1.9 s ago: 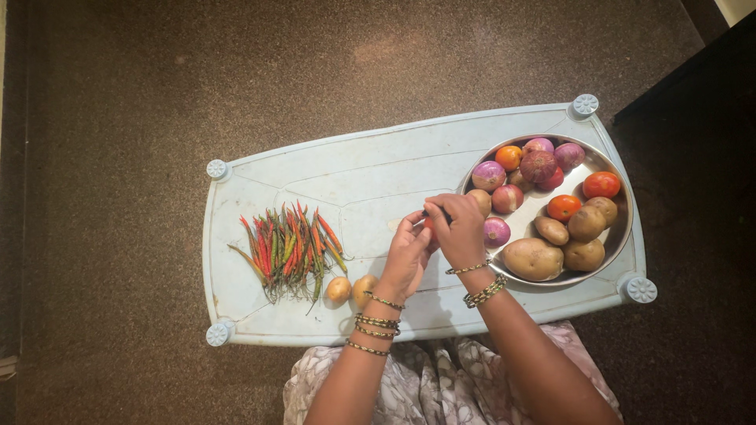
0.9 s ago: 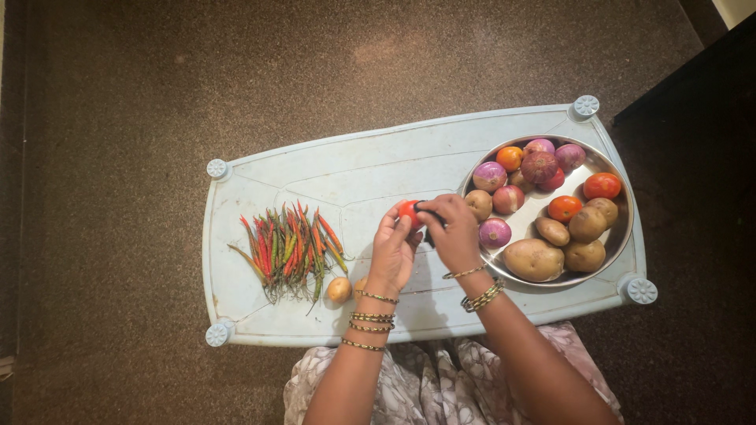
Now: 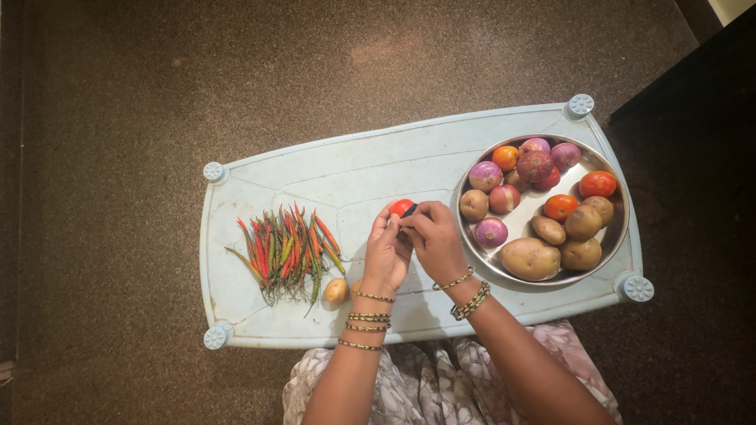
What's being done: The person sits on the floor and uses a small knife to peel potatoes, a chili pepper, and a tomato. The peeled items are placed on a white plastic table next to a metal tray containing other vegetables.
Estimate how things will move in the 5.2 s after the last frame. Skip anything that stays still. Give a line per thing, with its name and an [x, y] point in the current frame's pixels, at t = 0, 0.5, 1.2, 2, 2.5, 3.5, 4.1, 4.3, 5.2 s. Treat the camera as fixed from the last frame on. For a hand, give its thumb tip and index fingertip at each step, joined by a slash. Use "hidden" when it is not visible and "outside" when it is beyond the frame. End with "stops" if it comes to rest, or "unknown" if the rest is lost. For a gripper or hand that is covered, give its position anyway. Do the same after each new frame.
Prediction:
red tomato: [402, 210] [409, 219] hidden hidden [419, 217] stops
small black cloth: [410, 211] [421, 205] [410, 212] [412, 211] [435, 226] [418, 207] [419, 203] [418, 203] [432, 225]
left hand: [393, 217]/[396, 203] [417, 227]/[411, 206] [414, 226]/[410, 210] [416, 226]/[413, 207] [419, 229]/[411, 206] [403, 220]/[410, 208] [403, 221]/[409, 210] [402, 221]/[410, 209] [413, 223]/[410, 207]
right hand: [408, 229]/[406, 222] [418, 217]/[415, 209] [406, 228]/[402, 219] [409, 225]/[405, 216] [437, 204]/[423, 201] [413, 224]/[411, 213] [427, 210]/[418, 196] [424, 211]/[417, 196] [431, 207]/[421, 201]

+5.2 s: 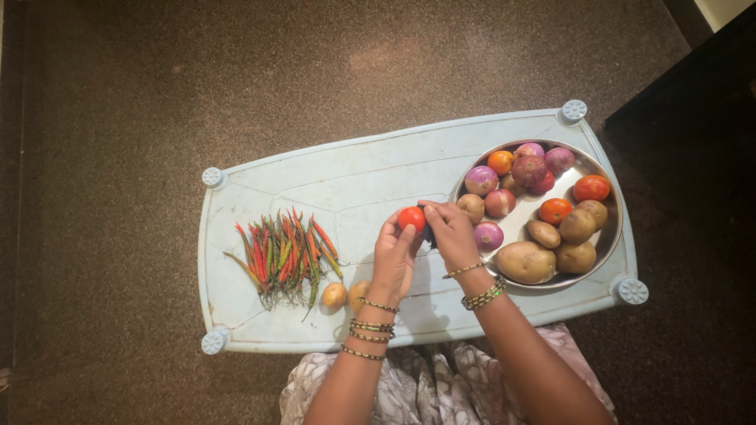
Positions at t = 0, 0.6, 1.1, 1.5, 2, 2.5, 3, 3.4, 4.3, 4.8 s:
red tomato: [411, 220] [395, 216] [412, 224] [400, 219] [409, 238] [413, 253] [412, 240] [410, 229] [407, 226] [414, 226]
small black cloth: [429, 228] [402, 231] [423, 222] [412, 217] [418, 235] [428, 240] [410, 236] [422, 223] [419, 223] [422, 213]
left hand: [410, 226]/[408, 210] [385, 220]/[392, 215] [414, 232]/[411, 213] [393, 222]/[396, 212] [413, 245]/[411, 227] [417, 261]/[410, 240] [420, 239]/[415, 215] [422, 236]/[410, 212] [415, 234]/[409, 215] [420, 233]/[416, 214]
right hand: [428, 210]/[418, 204] [405, 238]/[400, 223] [421, 215]/[416, 206] [415, 217]/[412, 205] [418, 239]/[415, 227] [425, 238]/[428, 233] [414, 239]/[414, 229] [417, 225]/[417, 217] [414, 225]/[413, 215] [424, 216]/[422, 212]

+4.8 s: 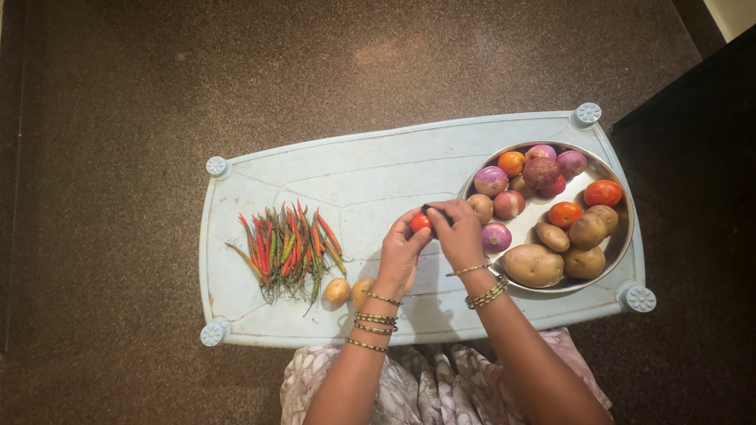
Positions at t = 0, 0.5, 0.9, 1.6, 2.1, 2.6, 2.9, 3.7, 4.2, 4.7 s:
red tomato: [421, 223] [420, 223] [413, 220] [403, 216] [412, 226] [416, 225] [421, 219] [418, 221] [404, 218] [401, 214]
small black cloth: [429, 210] [433, 210] [431, 215] [417, 215] [419, 223] [431, 212] [435, 214] [433, 211] [419, 221] [410, 220]
left hand: [427, 230]/[422, 210] [424, 231]/[417, 211] [416, 225]/[413, 212] [397, 219]/[400, 209] [416, 228]/[414, 212] [420, 235]/[407, 211] [418, 229]/[414, 211] [421, 233]/[416, 211] [406, 223]/[407, 211] [396, 221]/[398, 207]
right hand: [431, 213]/[429, 209] [432, 212]/[431, 207] [425, 217]/[425, 208] [418, 220]/[418, 211] [416, 225]/[416, 215] [429, 212]/[428, 210] [436, 208]/[429, 209] [428, 211]/[428, 206] [415, 224]/[416, 214] [412, 228]/[412, 218]

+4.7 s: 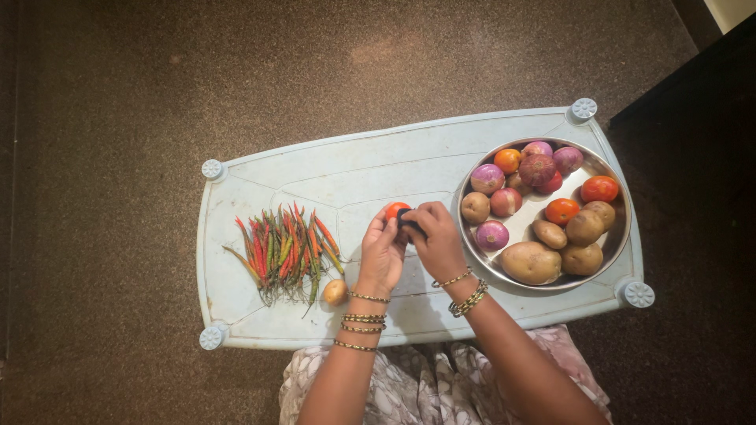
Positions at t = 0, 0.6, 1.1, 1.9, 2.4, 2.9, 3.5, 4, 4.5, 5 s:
red tomato: [397, 213] [405, 218] [418, 216] [418, 218] [417, 219] [416, 219] [397, 209] [411, 218] stops
small black cloth: [405, 218] [412, 210] [431, 210] [430, 208] [409, 211] [423, 203] [403, 219] [423, 208] stops
left hand: [392, 219]/[394, 205] [411, 225]/[407, 206] [412, 224]/[411, 204] [419, 229]/[415, 205] [411, 226]/[409, 204] [414, 223]/[413, 206] [382, 213]/[395, 206] [406, 222]/[408, 206] [415, 226]/[410, 205] [415, 225]/[412, 206]
right hand: [407, 227]/[407, 216] [416, 221]/[413, 210] [436, 203]/[429, 205] [434, 204]/[428, 206] [409, 224]/[407, 211] [429, 204]/[425, 202] [403, 233]/[402, 220] [426, 207]/[422, 203] [420, 210]/[420, 204] [418, 214]/[418, 207]

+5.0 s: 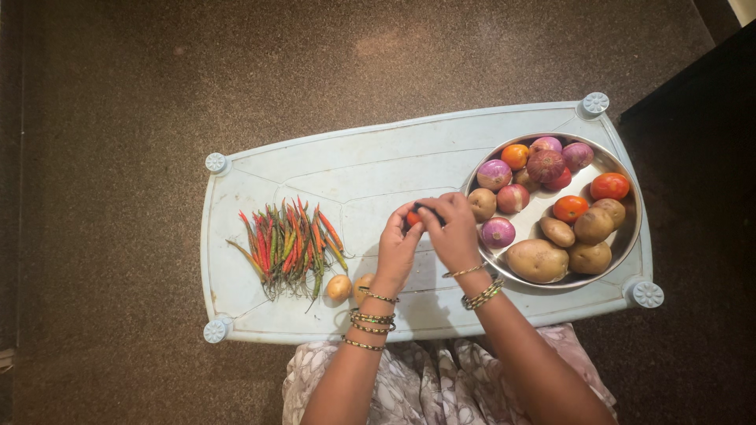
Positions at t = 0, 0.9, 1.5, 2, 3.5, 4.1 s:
red tomato: [413, 218] [412, 218] [423, 213] [402, 205] [411, 216] [423, 214]
small black cloth: [425, 209] [425, 207] [437, 212] [410, 218] [422, 206] [438, 214]
left hand: [421, 224]/[418, 205] [420, 222]/[417, 201] [419, 222]/[415, 200] [394, 214]/[397, 201] [419, 223]/[414, 202] [421, 223]/[417, 201]
right hand: [424, 212]/[424, 205] [420, 216]/[421, 207] [439, 202]/[432, 205] [414, 227]/[412, 216] [418, 219]/[418, 207] [441, 202]/[433, 203]

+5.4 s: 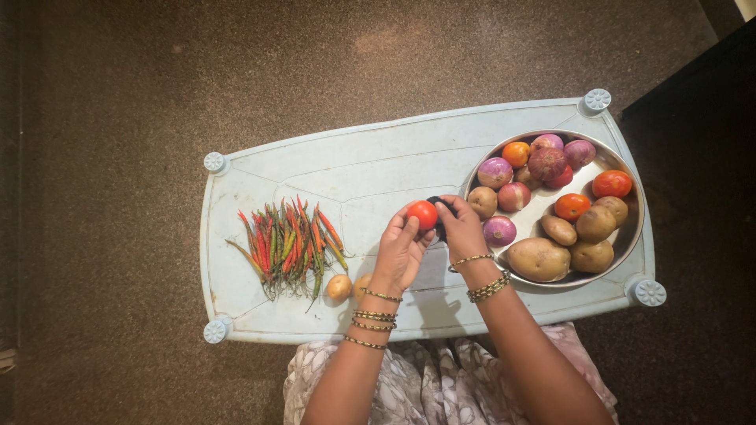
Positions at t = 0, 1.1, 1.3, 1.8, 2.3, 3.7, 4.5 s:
small black cloth: [439, 211] [441, 212] [436, 204] [437, 204] [429, 212] [413, 213] [420, 213]
right hand: [439, 204]/[434, 202] [446, 199]/[438, 201] [441, 201]/[435, 199] [436, 204]/[435, 204] [426, 213]/[427, 204] [417, 222]/[413, 213] [425, 217]/[421, 207]

